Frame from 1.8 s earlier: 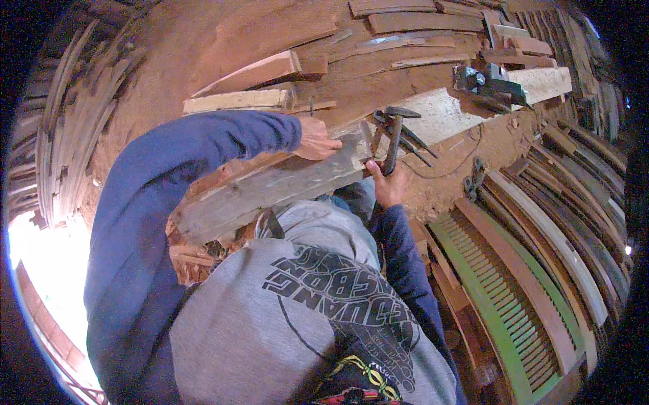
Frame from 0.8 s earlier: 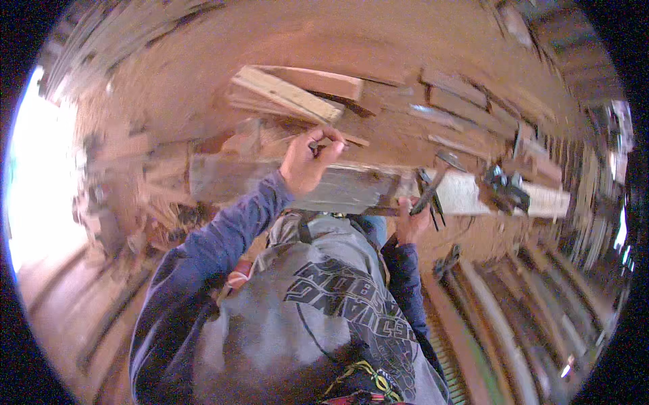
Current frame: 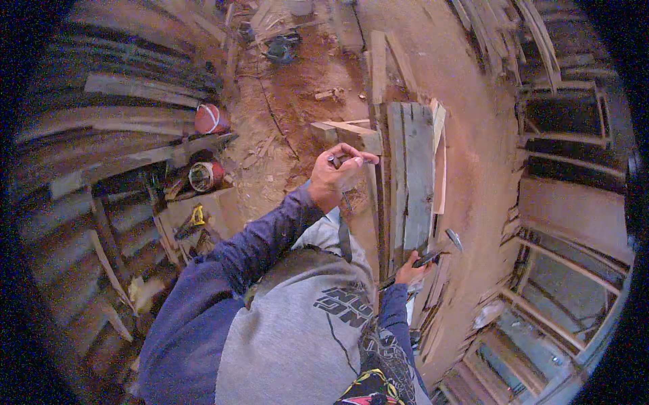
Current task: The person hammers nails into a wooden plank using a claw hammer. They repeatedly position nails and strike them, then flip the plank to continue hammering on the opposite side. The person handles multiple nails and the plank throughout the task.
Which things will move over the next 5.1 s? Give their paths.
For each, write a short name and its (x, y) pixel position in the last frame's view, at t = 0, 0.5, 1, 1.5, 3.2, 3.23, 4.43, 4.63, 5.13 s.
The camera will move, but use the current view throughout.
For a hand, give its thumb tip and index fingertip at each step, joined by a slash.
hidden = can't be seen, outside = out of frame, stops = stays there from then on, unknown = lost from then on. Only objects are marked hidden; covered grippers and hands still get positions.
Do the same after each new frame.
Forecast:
claw hammer with dark handle: (430, 257) (442, 218) (468, 148) (490, 160) (502, 184) (502, 184) (496, 198) (494, 197) (470, 202)
weathered plank with grey and pale faces: (411, 180) (423, 161) (448, 95) (474, 102) (481, 100) (481, 100) (489, 111) (369, 81) (369, 81)
long dark metal nails: (338, 161) (315, 182) (333, 87) (287, 138) hidden hidden hidden hidden hidden
left hand: (359, 159)/(359, 160) (334, 178)/(335, 175) (356, 75)/(353, 70) (295, 130)/(294, 130) (296, 159)/(293, 163) (296, 160)/(293, 164) (312, 165)/(306, 168) (318, 172)/(312, 174) (309, 163)/(307, 163)
right hand: (415, 250)/(427, 259) (431, 213)/(435, 224) (458, 140)/(462, 153) (480, 152)/(483, 166) (495, 174)/(498, 191) (495, 174)/(498, 192) (494, 187)/(496, 205) (490, 185)/(492, 203) (462, 199)/(457, 201)

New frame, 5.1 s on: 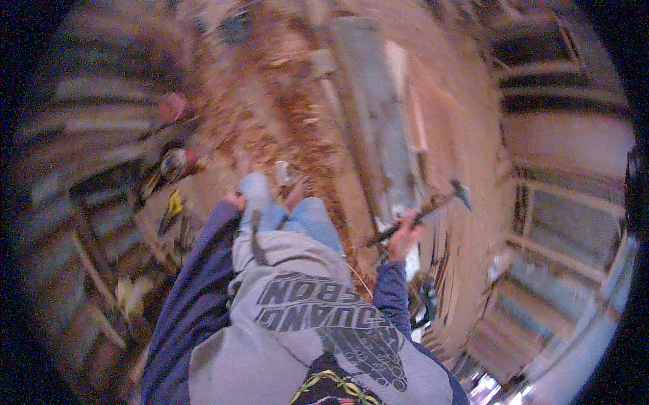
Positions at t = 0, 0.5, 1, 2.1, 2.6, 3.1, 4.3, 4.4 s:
claw hammer with dark handle: (423, 214) (309, 209) (319, 199) (339, 211) (344, 201) (315, 132) (307, 51) (323, 47)
long dark metal nails: hidden (166, 161) (167, 168) (174, 166) (188, 146) hidden (185, 86) (187, 85)
left hand: (244, 197)/(242, 195) (170, 163)/(169, 162) (173, 170)/(172, 167) (180, 169)/(177, 167) (193, 150)/(192, 147) (196, 106)/(196, 107) (190, 89)/(189, 90) (192, 89)/(190, 91)
right hand: (412, 213)/(407, 215) (303, 210)/(308, 205) (318, 204)/(332, 201) (331, 218)/(344, 214) (336, 207)/(343, 204) (310, 137)/(324, 140) (298, 53)/(315, 61) (305, 51)/(323, 59)

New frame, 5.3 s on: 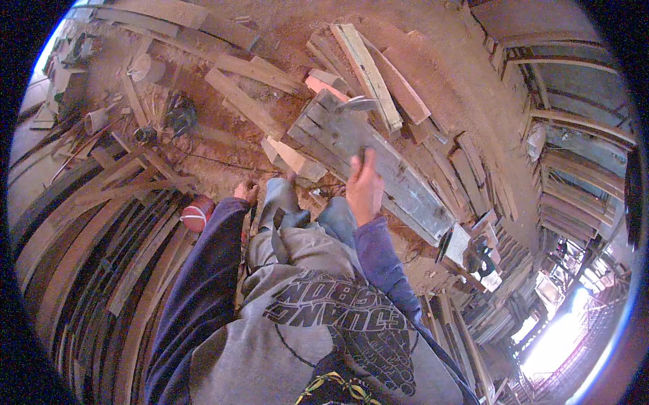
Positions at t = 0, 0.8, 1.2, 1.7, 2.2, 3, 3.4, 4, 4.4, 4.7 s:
claw hammer with dark handle: (360, 142) (391, 210) (395, 208) (414, 188) (393, 150) (396, 175) (422, 235) (435, 247) (434, 243) (448, 251)
weathered plank with grey and pale faces: (377, 167) (377, 167) (377, 167) (377, 167) (377, 167) (377, 167) (377, 167) (375, 168) (379, 173) (389, 184)
long dark metal nails: hidden hidden (324, 86) (345, 91) (339, 97) (320, 83) (269, 75) (279, 120) (273, 114) (261, 98)
left hand: (258, 187)/(255, 187) (236, 139)/(241, 134) (333, 86)/(338, 84) (348, 99)/(351, 96) (342, 101)/(348, 100) (334, 89)/(336, 87) (284, 77)/(283, 77) (294, 124)/(285, 111) (285, 118)/(283, 107) (277, 103)/(265, 95)
right hand: (364, 155)/(380, 145) (381, 216)/(388, 207) (389, 227)/(390, 214) (403, 209)/(413, 198) (387, 177)/(401, 162) (389, 199)/(398, 189) (413, 238)/(409, 243) (431, 239)/(430, 240) (428, 235)/(430, 233) (439, 242)/(440, 245)

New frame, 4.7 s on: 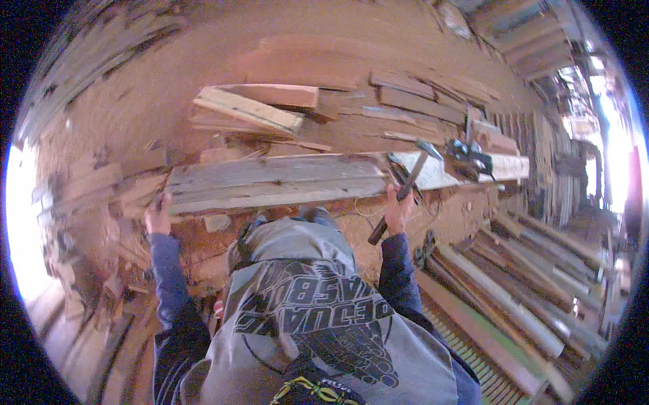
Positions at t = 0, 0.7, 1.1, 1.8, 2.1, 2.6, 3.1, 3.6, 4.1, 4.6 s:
claw hammer with dark handle: (408, 185) (413, 194) (286, 183) (344, 186) (430, 198) (404, 191) (232, 179) (288, 174) (427, 187) (409, 177)
weathered plank with grey and pale faces: (279, 182) (272, 182) (266, 179) (273, 179) (279, 183) (273, 188) (272, 185) (266, 181) (279, 181) (279, 174)
left hand: (168, 196)/(165, 196) (168, 185)/(156, 187) (169, 185)/(167, 191) (173, 185)/(167, 185) (178, 188)/(166, 185) (176, 201)/(167, 196) (175, 197)/(165, 192) (178, 193)/(174, 191) (180, 200)/(168, 194) (173, 189)/(167, 189)
right hand: (389, 186)/(395, 188) (419, 207)/(417, 206) (303, 194)/(310, 185) (356, 204)/(364, 196) (429, 213)/(436, 205) (413, 200)/(412, 205) (248, 184)/(254, 178) (297, 183)/(304, 181) (411, 183)/(412, 186) (404, 169)/(400, 166)

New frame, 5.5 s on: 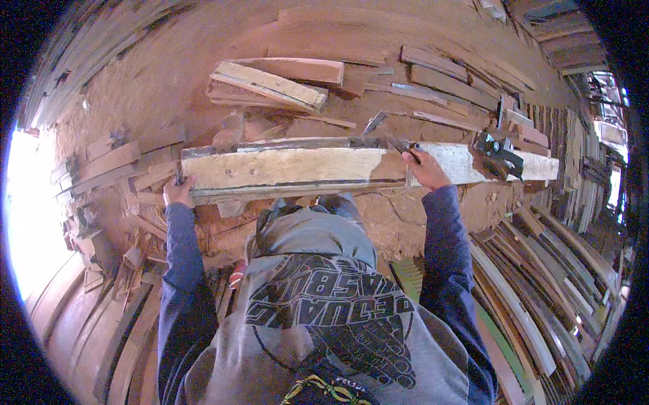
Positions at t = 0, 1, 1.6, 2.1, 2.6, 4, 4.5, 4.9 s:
claw hammer with dark handle: (399, 145) (316, 145) (236, 163) (354, 176) (237, 167) (337, 197) (252, 187) (393, 204)
weathered plank with grey and pale faces: (294, 168) (276, 170) (270, 172) (244, 175) (237, 172) (237, 172) (237, 172) (254, 167)
long dark metal nails: (178, 177) (185, 177) (189, 183) (195, 190) (198, 191) (195, 167) (189, 176) (196, 184)
left hand: (193, 176)/(186, 176) (199, 175)/(188, 175) (192, 179)/(193, 178) (200, 189)/(198, 180) (203, 191)/(202, 181) (194, 168)/(196, 166) (193, 175)/(195, 169) (208, 185)/(195, 172)
right hand: (407, 156)/(410, 158) (324, 153)/(335, 154) (244, 169)/(258, 164) (360, 187)/(369, 184) (243, 176)/(259, 172) (341, 217)/(352, 205) (257, 201)/(273, 185) (391, 220)/(396, 219)

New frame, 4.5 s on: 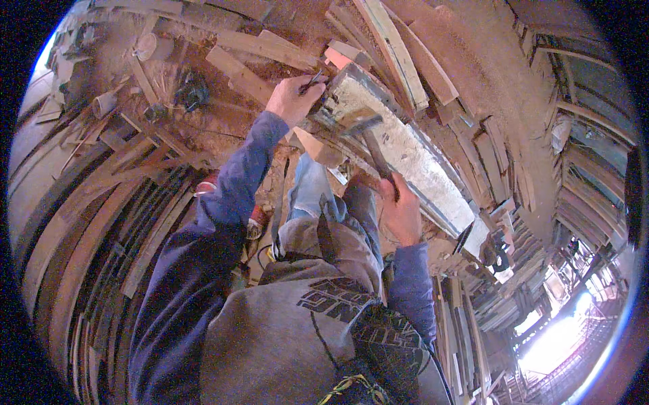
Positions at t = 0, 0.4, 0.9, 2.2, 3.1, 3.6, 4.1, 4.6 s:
claw hammer with dark handle: (378, 160) (437, 241) (403, 196) (469, 222) (462, 226) (471, 219) (472, 205) (470, 241)
long dark metal nails: (310, 83) (312, 99) (304, 93) (243, 107) (353, 198) hidden hidden hidden
left hand: (324, 89)/(321, 81) (331, 115)/(318, 84) (321, 104)/(311, 79) (255, 109)/(235, 99) (363, 203)/(355, 192) (411, 210)/(424, 190) (401, 212)/(410, 188) (403, 208)/(422, 189)
right hand: (385, 182)/(396, 173) (432, 252)/(428, 250) (402, 220)/(407, 212) (457, 230)/(458, 229) (453, 235)/(455, 230) (472, 227)/(469, 220) (472, 222)/(473, 213) (464, 253)/(470, 248)

